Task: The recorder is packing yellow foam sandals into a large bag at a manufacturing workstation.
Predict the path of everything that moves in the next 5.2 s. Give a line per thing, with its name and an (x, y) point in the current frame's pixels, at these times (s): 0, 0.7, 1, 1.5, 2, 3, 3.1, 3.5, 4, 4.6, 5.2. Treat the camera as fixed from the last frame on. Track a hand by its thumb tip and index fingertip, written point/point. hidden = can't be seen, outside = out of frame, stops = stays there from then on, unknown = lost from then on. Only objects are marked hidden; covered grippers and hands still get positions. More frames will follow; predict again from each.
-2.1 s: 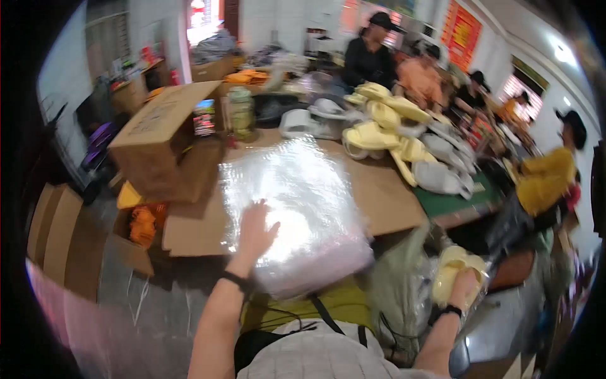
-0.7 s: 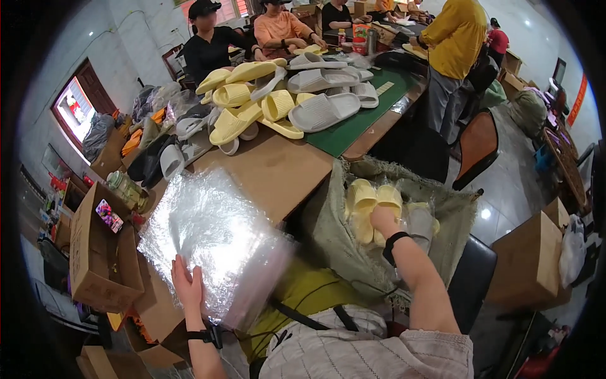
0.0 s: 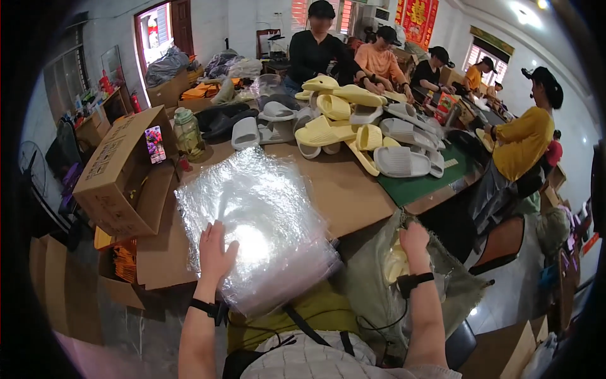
pair of yellow foam sandals: (365, 159) (357, 156) (351, 160) (383, 111) (273, 189) (253, 222) (259, 223) (257, 228) (252, 229) (255, 228) (260, 228)
right hand: (401, 230)/(408, 229) (362, 181)/(359, 174) (366, 176)/(361, 168) (416, 151)/(417, 139) (313, 228)/(302, 228) (250, 218)/(255, 211) (253, 218)/(258, 209) (249, 227)/(256, 216) (246, 230)/(251, 218) (276, 250)/(272, 230) (475, 275)/(488, 272)

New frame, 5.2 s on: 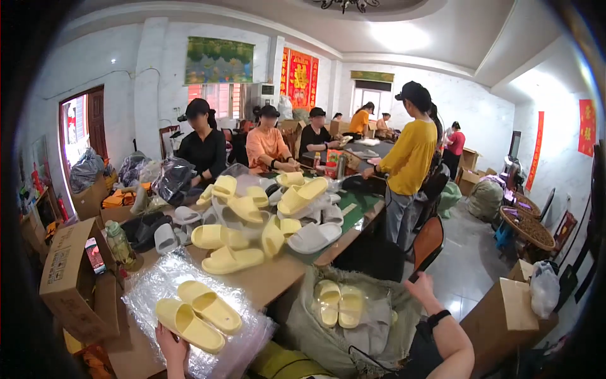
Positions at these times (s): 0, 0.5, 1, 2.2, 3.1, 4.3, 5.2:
large green woven sack: (355, 322) (348, 325) (359, 326) (349, 326) (351, 320) (339, 319) (337, 327)
wooden stick: (415, 277) (415, 277) (415, 277) (415, 277) (415, 277) (415, 277) (418, 298)
left hand: (185, 333)/(168, 319) (179, 337)/(163, 324) (180, 335)/(165, 320) (184, 331)/(167, 318) (178, 333)/(163, 320) (354, 362)/(344, 333) (339, 364)/(330, 356)
right hand: (404, 282)/(418, 274) (416, 288)/(412, 291) (432, 287)/(431, 283) (397, 357)/(399, 362) (402, 342)/(396, 339) (344, 316)/(343, 317) (408, 309)/(412, 304)

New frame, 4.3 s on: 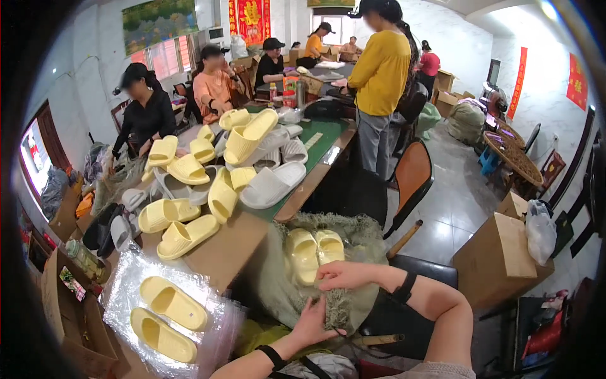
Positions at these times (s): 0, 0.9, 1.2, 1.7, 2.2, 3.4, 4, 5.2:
large green woven sack: (320, 275) (322, 276) (321, 276) (323, 276) (318, 279) (340, 282) (361, 266) (354, 272)
wooden stick: (404, 239) (408, 238) (421, 258) (435, 296) (472, 281) stops
left hand: (343, 332)/(327, 297) (325, 342)/(315, 328) (318, 337)/(314, 328) (311, 338)/(310, 328) (278, 327)/(263, 300) (295, 345)/(302, 333) (346, 323)/(356, 297) (204, 320)/(197, 301)
right hand: (318, 287)/(320, 285) (397, 250)/(401, 244) (424, 260)/(427, 254) (450, 284)/(456, 278) (296, 227)/(296, 212) (418, 219)/(413, 218) (481, 148)/(479, 139) (415, 209)/(404, 215)

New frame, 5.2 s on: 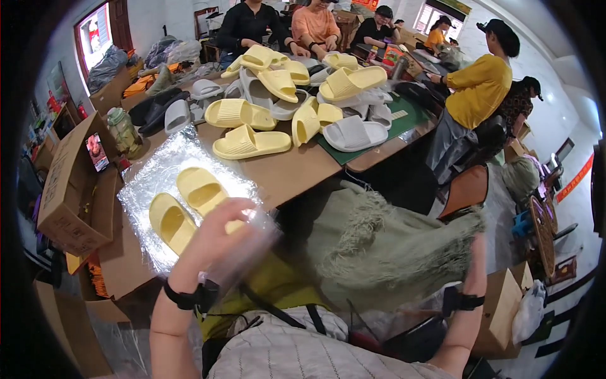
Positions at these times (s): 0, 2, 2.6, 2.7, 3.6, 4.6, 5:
large green woven sack: (388, 251) (444, 261) (435, 256) (430, 255) (386, 257) (389, 259) (392, 258)
left hand: (252, 231)/(254, 209) (359, 215)/(379, 207) (376, 247)/(370, 253) (380, 259)/(372, 263) (225, 250)/(226, 220) (192, 245)/(193, 235) (174, 245)/(175, 240)
right hand: (466, 224)/(454, 224) (458, 300)/(428, 290) (420, 234)/(408, 231) (415, 243)/(403, 241) (457, 251)/(451, 252) (471, 241)/(474, 245) (471, 230)/(480, 229)

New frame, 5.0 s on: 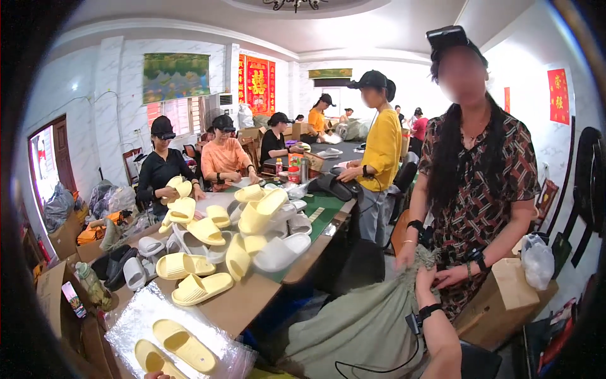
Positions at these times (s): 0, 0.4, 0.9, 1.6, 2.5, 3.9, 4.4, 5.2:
large green woven sack: (358, 332) (351, 332) (352, 337) (354, 349) stops
left hand: outside/(167, 377) outside outside outside/(144, 374) (155, 378)/(146, 373) (155, 378)/(148, 375) outside/(147, 375) (155, 376)/(147, 372)
right hand: (419, 266)/(428, 258) (408, 267)/(417, 265) (401, 288)/(407, 280) (232, 342)/(225, 333) (218, 338)/(212, 335) stops

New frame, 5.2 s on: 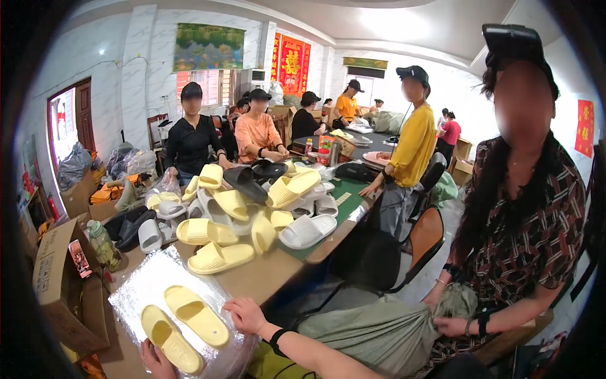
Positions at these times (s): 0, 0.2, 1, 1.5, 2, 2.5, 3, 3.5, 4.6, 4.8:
pair of yellow foam sandals: (185, 327) (185, 327) (185, 327) (184, 322) (243, 298) (273, 317) (255, 338) (251, 341) (237, 353) (240, 348)
left hand: (157, 346)/(148, 340) (155, 350)/(147, 344) (162, 349)/(152, 342) (168, 347)/(158, 337) (176, 349)/(159, 337) (202, 354)/(185, 334) (199, 350)/(190, 338) (197, 351)/(189, 338) (187, 341)/(186, 330) (195, 347)/(191, 332)
right hand: (233, 312)/(227, 308) (231, 313)/(224, 310) (227, 299)/(226, 295) (179, 323)/(192, 316) (243, 296)/(252, 298) (279, 316)/(281, 312) (262, 339)/(269, 335) (257, 341)/(266, 338) (241, 358)/(249, 353) (234, 352)/(243, 350)

